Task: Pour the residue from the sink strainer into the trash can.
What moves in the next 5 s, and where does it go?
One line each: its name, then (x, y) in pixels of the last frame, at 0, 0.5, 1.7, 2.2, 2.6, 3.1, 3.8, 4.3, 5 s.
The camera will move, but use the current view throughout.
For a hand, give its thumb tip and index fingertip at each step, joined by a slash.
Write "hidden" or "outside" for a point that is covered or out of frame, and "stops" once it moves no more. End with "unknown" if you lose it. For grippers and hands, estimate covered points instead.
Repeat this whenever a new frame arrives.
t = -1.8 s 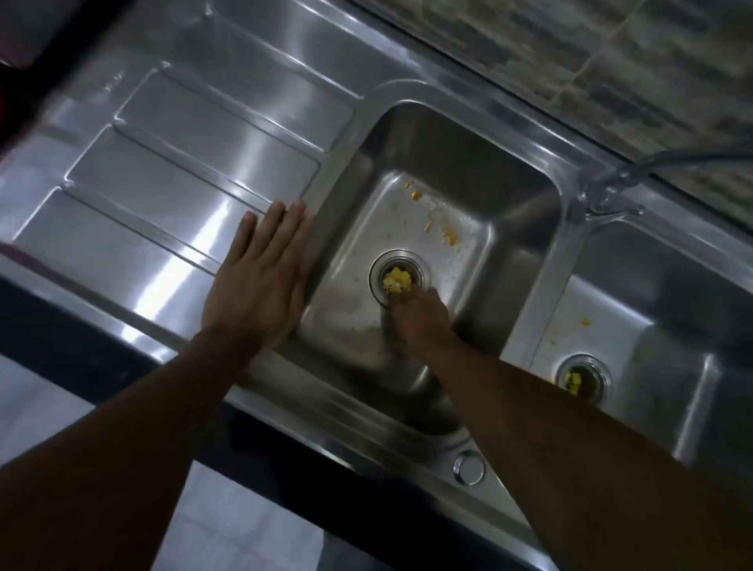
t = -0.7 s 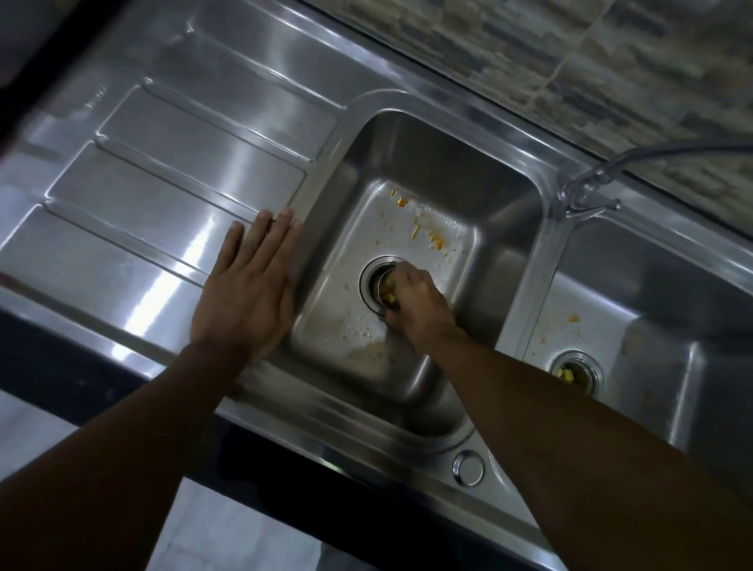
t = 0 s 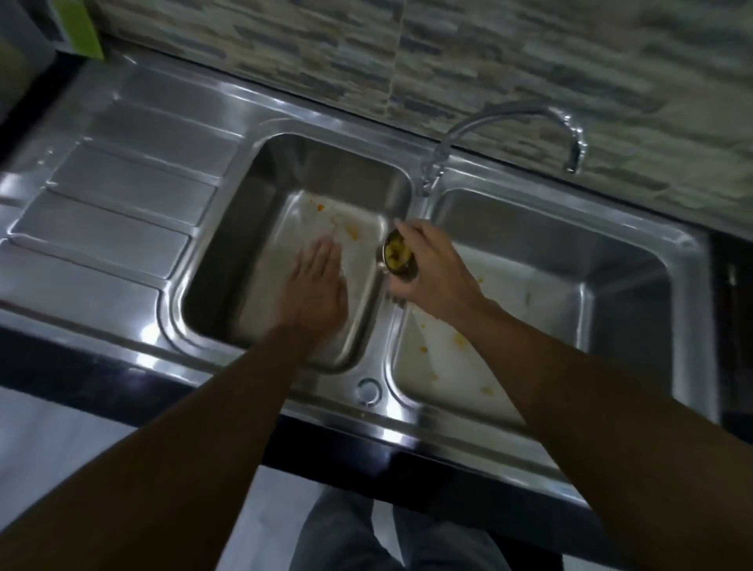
round metal sink strainer cup: (399, 252) (454, 327) (452, 352) stops
round metal sink strainer cup: (488, 330) (488, 330) (488, 330) (488, 330) (491, 331) (491, 333) (534, 369) (518, 370) (520, 370)
left hand: (340, 271)/(333, 237) (413, 299)/(402, 261) (433, 289)/(420, 249) (431, 289)/(421, 249) (433, 288)/(421, 249) (432, 289)/(421, 249) (432, 288)/(423, 249) (430, 286)/(421, 248) (439, 292)/(425, 254)
right hand: (390, 283)/(400, 224) (442, 347)/(457, 302) (448, 372)/(456, 327) (489, 356)/(484, 341) (491, 351)/(491, 340) (488, 353)/(493, 331) (530, 393)/(538, 346) (519, 394)/(523, 350) (565, 391)/(566, 358)

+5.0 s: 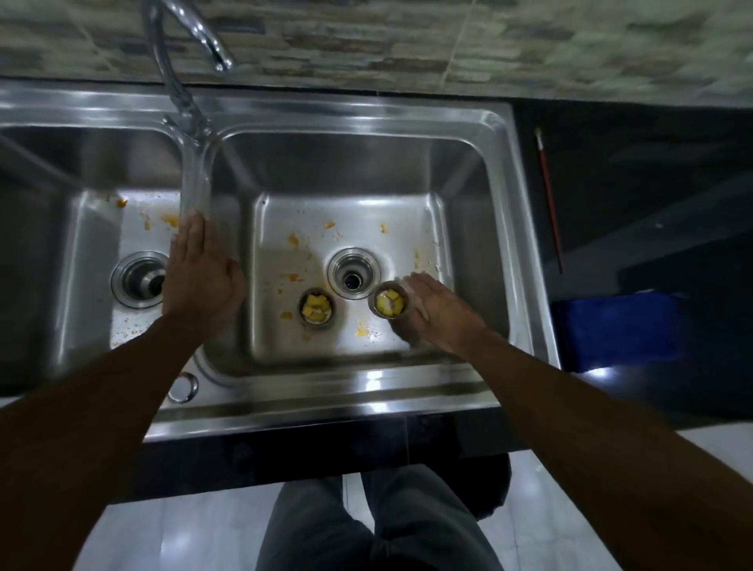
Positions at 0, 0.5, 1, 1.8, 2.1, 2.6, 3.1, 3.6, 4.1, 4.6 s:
round metal sink strainer cup: (315, 308) (315, 308) (315, 308) (315, 308) (315, 308) (320, 306) (323, 303) (406, 312) (601, 485) (513, 490)
thin red paintbrush: (549, 200) (549, 200) (554, 189) (475, 221) (437, 237) (398, 308) (399, 319) (479, 358) outside outside
left hand: (229, 256)/(207, 219) (481, 262)/(484, 219) (537, 272)/(525, 223) (390, 298)/(384, 266) (309, 324)/(297, 290) (324, 334)/(310, 280) (329, 332)/(324, 287) (413, 349)/(409, 289) (605, 536)/(610, 466) (511, 521)/(522, 476)
right hand: (409, 309)/(407, 276) (541, 239)/(550, 194) (559, 211)/(558, 209) (501, 193)/(479, 185) (420, 223)/(413, 233) (385, 300)/(381, 289) (384, 301)/(378, 293) (475, 340)/(474, 314) (691, 566)/(695, 537) outside

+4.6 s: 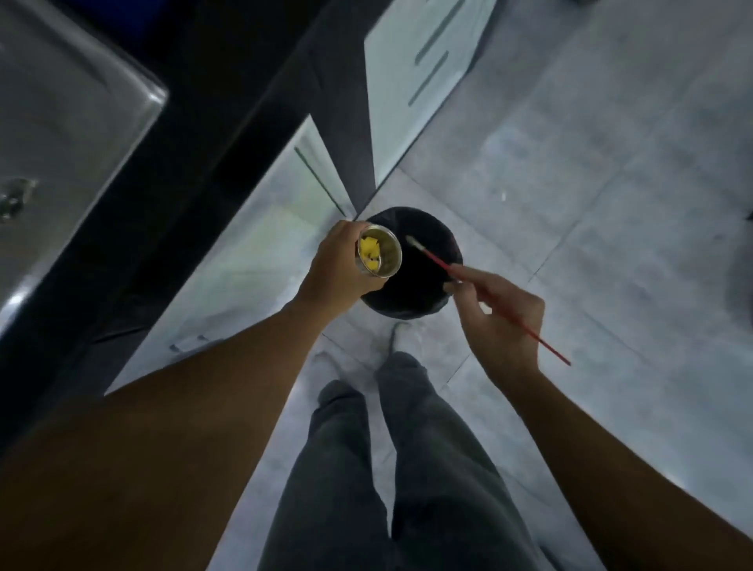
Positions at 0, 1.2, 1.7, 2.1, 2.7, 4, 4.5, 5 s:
round metal sink strainer cup: (378, 251) (393, 259) (393, 258) (394, 260) (393, 262) (391, 257) (377, 241) outside
thin red paintbrush: (488, 300) (454, 295) (458, 295) (447, 288) (452, 292) (450, 280) (511, 258) (147, 180)
left hand: (390, 281)/(371, 230) (393, 278)/(393, 240) (395, 277)/(391, 237) (397, 278)/(392, 242) (395, 279)/(390, 243) (400, 278)/(387, 241) (401, 276)/(371, 205) (20, 250)/outside
right hand: (464, 280)/(456, 266) (439, 283)/(435, 271) (442, 283)/(439, 272) (431, 279)/(425, 271) (437, 282)/(432, 276) (433, 273)/(424, 267) (489, 242)/(472, 227) (99, 157)/(69, 92)

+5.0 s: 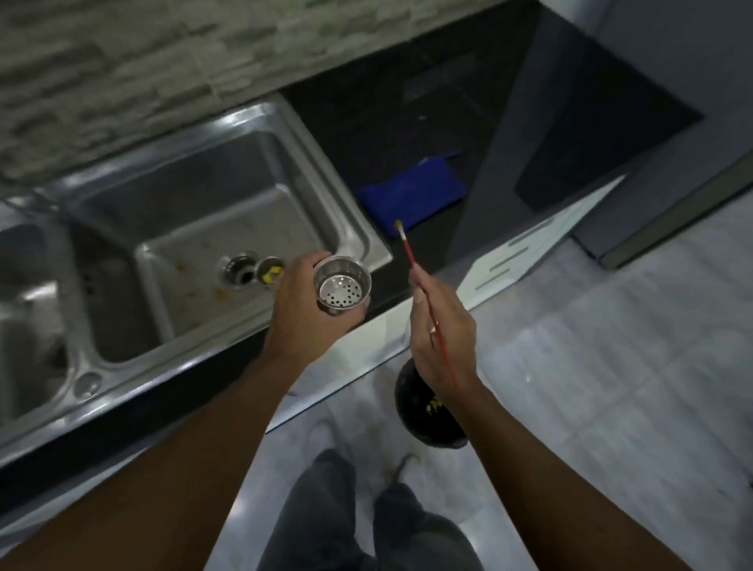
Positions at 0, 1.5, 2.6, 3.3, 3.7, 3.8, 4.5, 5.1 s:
round metal sink strainer cup: (341, 285) (230, 301) (220, 299) (220, 299) (220, 299) hidden hidden hidden
round metal sink strainer cup: (272, 273) (272, 273) (254, 257) (422, 271) (461, 359) (459, 367) (458, 366) (446, 374)
thin red paintbrush: (428, 301) (269, 264) (281, 256) (479, 336) (527, 424) (522, 446) (501, 430) (488, 428)
left hand: (370, 305)/(335, 260) (243, 313)/(218, 288) (264, 274)/(247, 243) (437, 298)/(414, 253) (467, 387)/(462, 339) (461, 393)/(461, 347) (457, 385)/(460, 351) (444, 391)/(448, 357)
right hand: (423, 292)/(417, 271) (260, 260)/(257, 246) (277, 250)/(272, 230) (477, 324)/(478, 302) (522, 410)/(520, 393) (510, 422)/(508, 406) (490, 408)/(486, 400) (477, 409)/(476, 401)

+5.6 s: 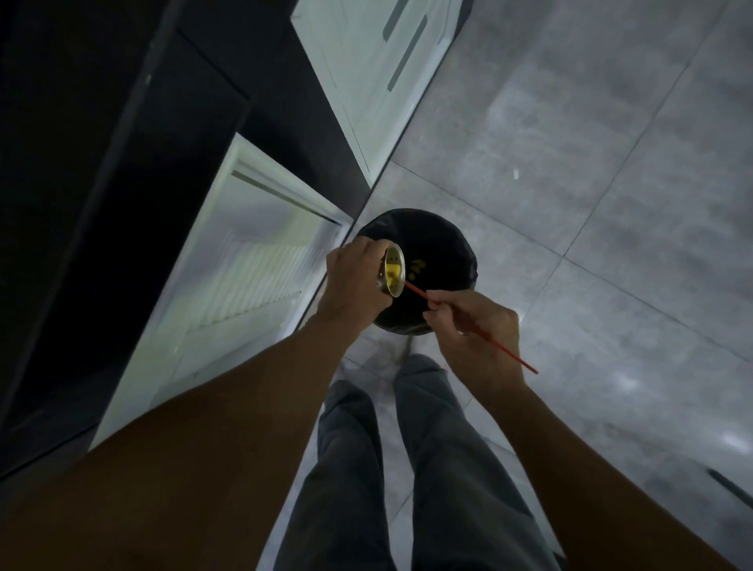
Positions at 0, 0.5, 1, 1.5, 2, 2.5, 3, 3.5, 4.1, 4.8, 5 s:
round metal sink strainer cup: (392, 270) (398, 267) (393, 269) (396, 281) (386, 279) (383, 277) (385, 280) (391, 278) (383, 276) outside outside
thin red paintbrush: (465, 323) (456, 314) (457, 311) (458, 313) (474, 326) (505, 360) (479, 346) (484, 336) (570, 323) hidden hidden
left hand: (395, 296)/(384, 245) (398, 291)/(391, 240) (395, 295)/(386, 246) (398, 304)/(390, 259) (392, 303)/(381, 259) (394, 305)/(369, 248) (390, 301)/(372, 251) (396, 300)/(381, 251) (401, 316)/(367, 235) unknown
right hand: (441, 303)/(430, 294) (434, 296)/(422, 288) (435, 296)/(421, 285) (436, 295)/(427, 283) (452, 308)/(440, 300) (467, 319)/(452, 306) (446, 318)/(433, 309) (455, 314)/(445, 304) (537, 290)/(505, 276) unknown

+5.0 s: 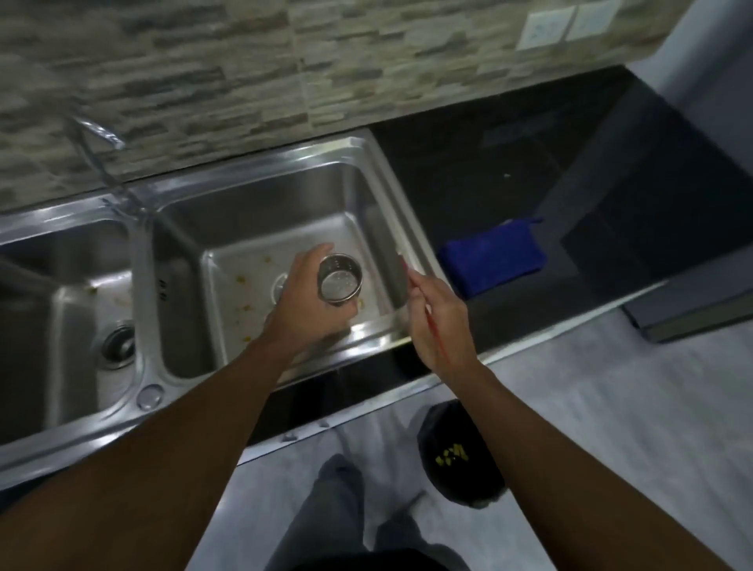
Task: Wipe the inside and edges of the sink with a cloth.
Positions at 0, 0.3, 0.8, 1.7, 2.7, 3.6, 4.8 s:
round metal sink strainer cup: (339, 279) (304, 295) (329, 305) stops
thin red paintbrush: (425, 308) (376, 289) (365, 285) (363, 269) (418, 190) stops
blue cloth: (492, 255) (492, 255) (492, 255) (492, 255) (492, 255) (492, 256) (332, 273)
left hand: (356, 304)/(333, 249) (309, 315)/(298, 273) (334, 320)/(321, 284) (332, 303)/(321, 292) (356, 311)/(354, 308) (478, 291)/(465, 238) (243, 315)/(235, 305)
right hand: (420, 291)/(409, 266) (372, 283)/(368, 264) (367, 297)/(365, 287) (368, 286)/(361, 284) (434, 211)/(411, 173) (495, 290)/(499, 235) (345, 286)/(332, 255)

